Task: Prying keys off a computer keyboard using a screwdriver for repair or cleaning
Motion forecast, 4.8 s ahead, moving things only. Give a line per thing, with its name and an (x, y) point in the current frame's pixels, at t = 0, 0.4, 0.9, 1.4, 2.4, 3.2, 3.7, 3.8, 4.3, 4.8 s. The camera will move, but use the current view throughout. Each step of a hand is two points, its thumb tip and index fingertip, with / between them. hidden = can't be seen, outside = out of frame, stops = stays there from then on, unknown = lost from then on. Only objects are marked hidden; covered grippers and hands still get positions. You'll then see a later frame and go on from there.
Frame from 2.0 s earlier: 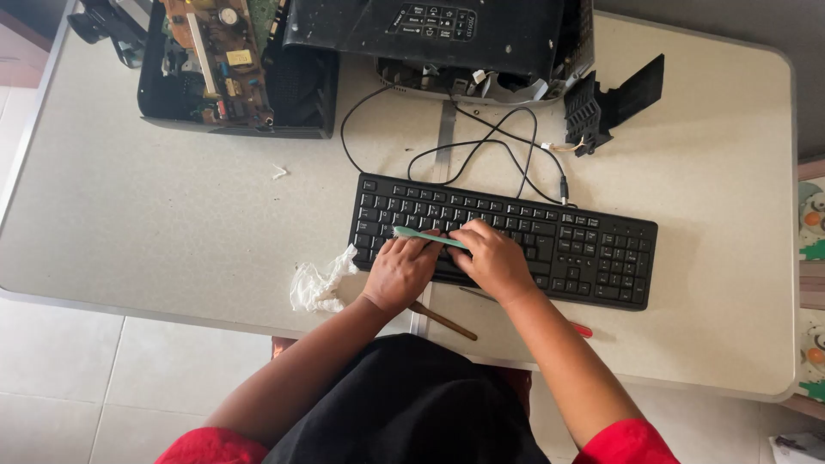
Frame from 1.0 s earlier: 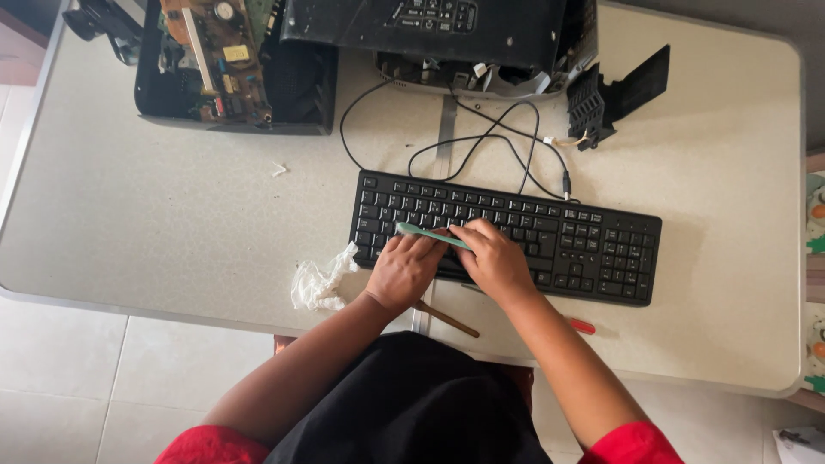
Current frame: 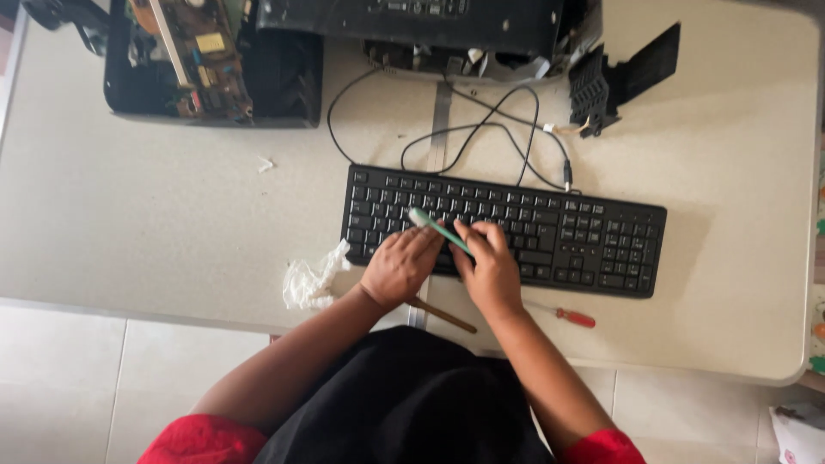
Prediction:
green toothbrush: (442, 231) (446, 224) (463, 249) (445, 302) (456, 306) stops
left hand: (436, 249)/(446, 237) (434, 250)/(444, 237) (442, 258)/(445, 243) (413, 256)/(413, 243) (437, 242)/(441, 238) (435, 240)/(442, 234) (435, 245)/(444, 237) (438, 247)/(446, 237) (438, 253)/(447, 238) (440, 257)/(447, 238)
right hand: (456, 246)/(456, 223) (449, 241)/(448, 222) (448, 261)/(447, 250) (463, 311)/(457, 300) (450, 239)/(450, 225) (450, 241)/(451, 227) (450, 240)/(449, 226) (456, 250)/(451, 228) (460, 267)/(452, 231) (461, 265)/(452, 230)

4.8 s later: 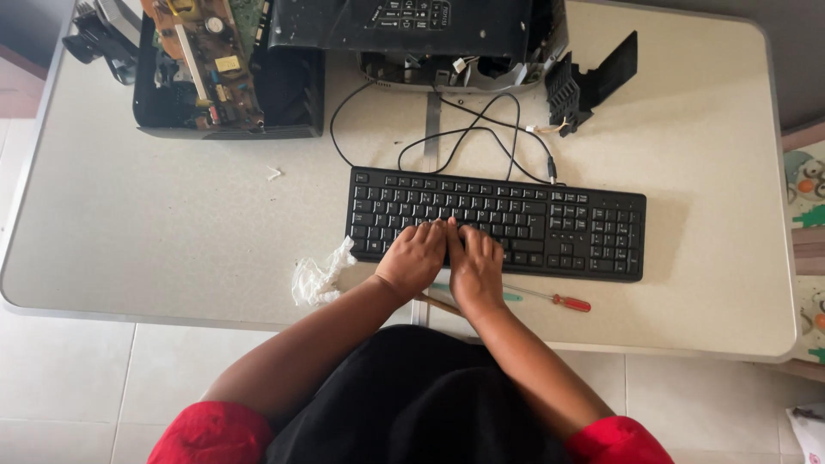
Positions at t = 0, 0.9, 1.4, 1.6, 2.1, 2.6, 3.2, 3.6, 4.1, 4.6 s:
left hand: (439, 244)/(445, 226) (436, 237)/(441, 225) (434, 238)/(434, 219) (434, 238)/(435, 224) (434, 236)/(436, 219) (448, 255)/(449, 249) (428, 230)/(431, 217) (434, 236)/(443, 226) (434, 240)/(443, 228) (437, 242)/(446, 226)
right hand: (460, 255)/(449, 222) (466, 236)/(459, 219) (451, 226)/(452, 227) (446, 223)/(446, 227) (454, 228)/(454, 227) (452, 267)/(450, 261) (459, 233)/(457, 216) (450, 230)/(448, 216) (457, 230)/(449, 218) (458, 248)/(448, 224)

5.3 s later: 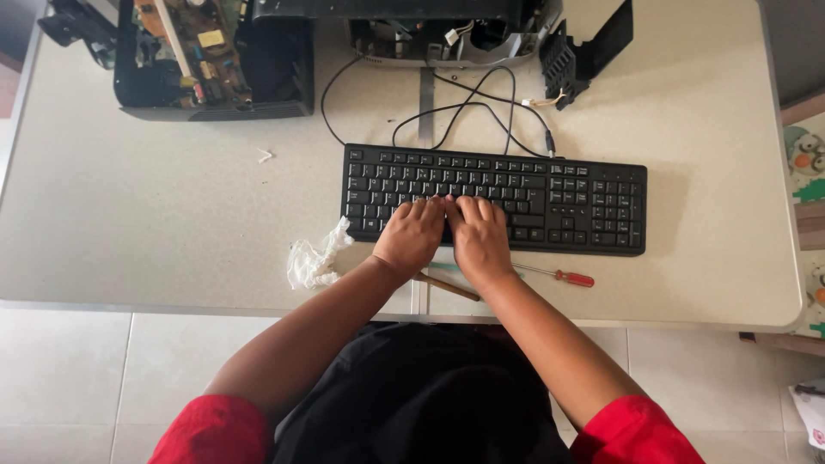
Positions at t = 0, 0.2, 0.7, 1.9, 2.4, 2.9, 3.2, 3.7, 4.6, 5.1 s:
red-handled screwdriver: (544, 272) (544, 272) (544, 272) (460, 227) (451, 215) (521, 268) (541, 277) (537, 264) stops
left hand: (437, 220)/(443, 204) (436, 220)/(441, 204) (446, 212)/(441, 203) (430, 210)/(443, 200) (436, 210)/(447, 195) (436, 209)/(435, 192) (443, 211)/(438, 198) (443, 213)/(436, 203) (423, 205)/(426, 198) (430, 215)/(440, 207)
right hand: (452, 221)/(445, 204) (453, 222)/(445, 202) (479, 229)/(467, 217) (484, 251)/(462, 228) (463, 249)/(455, 214) (490, 253)/(478, 237) (492, 268)/(477, 260) (486, 253)/(477, 243) (449, 212)/(448, 196) (446, 211)/(443, 198)

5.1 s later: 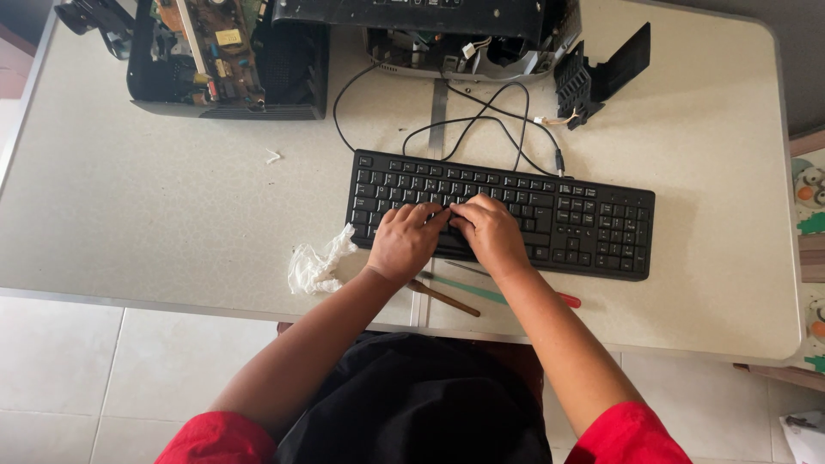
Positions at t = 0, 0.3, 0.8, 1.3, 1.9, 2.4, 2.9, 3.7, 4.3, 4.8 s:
small black keycap: hidden hidden (450, 209) (455, 231) hidden hidden hidden hidden hidden hidden
left hand: (437, 224)/(448, 216) (437, 224)/(449, 213) (437, 215)/(441, 201) (447, 238)/(452, 226) (434, 217)/(438, 210) (436, 217)/(441, 210) (437, 218)/(443, 212) (442, 227)/(449, 213) (438, 230)/(441, 221) (451, 238)/(450, 216)
right hand: (452, 220)/(450, 207) (458, 228)/(455, 209) (456, 215)/(457, 207) (453, 242)/(455, 233) (452, 216)/(451, 212) (451, 219)/(453, 218) (451, 217)/(453, 219) (464, 229)/(452, 220) (466, 233)/(453, 220) (511, 289)/(497, 277)

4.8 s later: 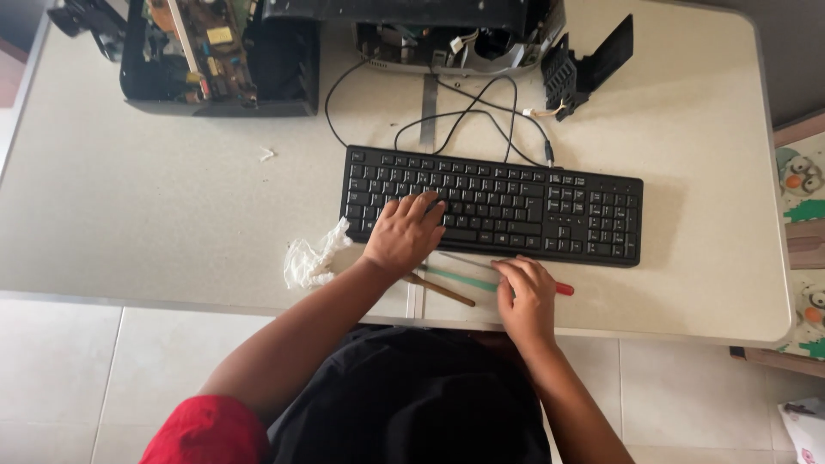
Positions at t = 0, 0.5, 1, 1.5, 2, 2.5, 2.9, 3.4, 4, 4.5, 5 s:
red-handled screwdriver: (557, 287) (557, 287) (557, 287) (557, 287) (526, 270) (517, 228) (509, 220) (436, 213) (512, 203) (482, 152) (510, 102)
right hand: (506, 275)/(492, 264) (464, 221)/(446, 208) (465, 219)/(449, 204) (486, 226)/(465, 202) (490, 268)/(495, 266) (491, 237)/(477, 231) (481, 218)/(472, 219) (471, 257)/(456, 228) (491, 215)/(479, 205) (457, 210)/(459, 214) (481, 187)/(473, 193)

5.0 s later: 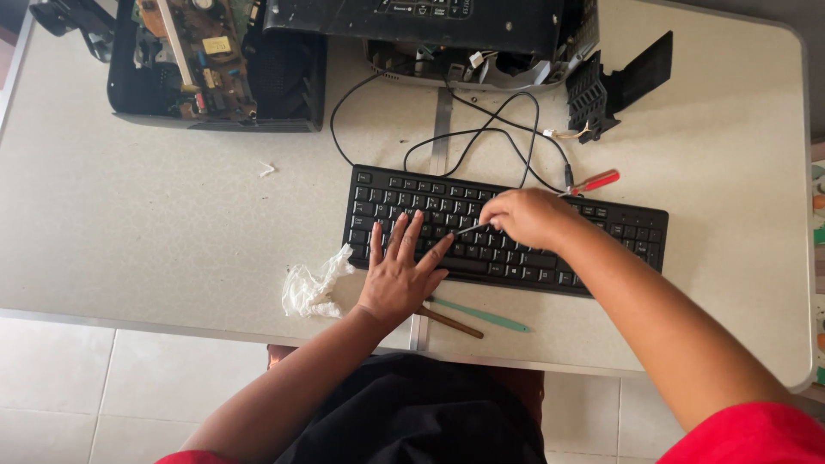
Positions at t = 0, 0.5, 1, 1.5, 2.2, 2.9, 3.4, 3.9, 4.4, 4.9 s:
red-handled screwdriver: (548, 201) (562, 258) (558, 234) (466, 259) (469, 260) (481, 341) (503, 316) (477, 342) (512, 316) (502, 321)
left hand: (448, 270)/(453, 235) (447, 270)/(453, 247) (446, 270)/(451, 247) (448, 270)/(451, 246) (450, 271)/(451, 239) (446, 274)/(444, 252) stops
right hand: (495, 220)/(486, 226) (497, 248)/(481, 242) (483, 237)/(473, 240) (475, 264)/(463, 249) (481, 270)/(470, 253) (460, 272)/(459, 260) (463, 259)/(461, 254) (459, 268)/(447, 267) (464, 261)/(455, 268) (456, 246)/(452, 267)

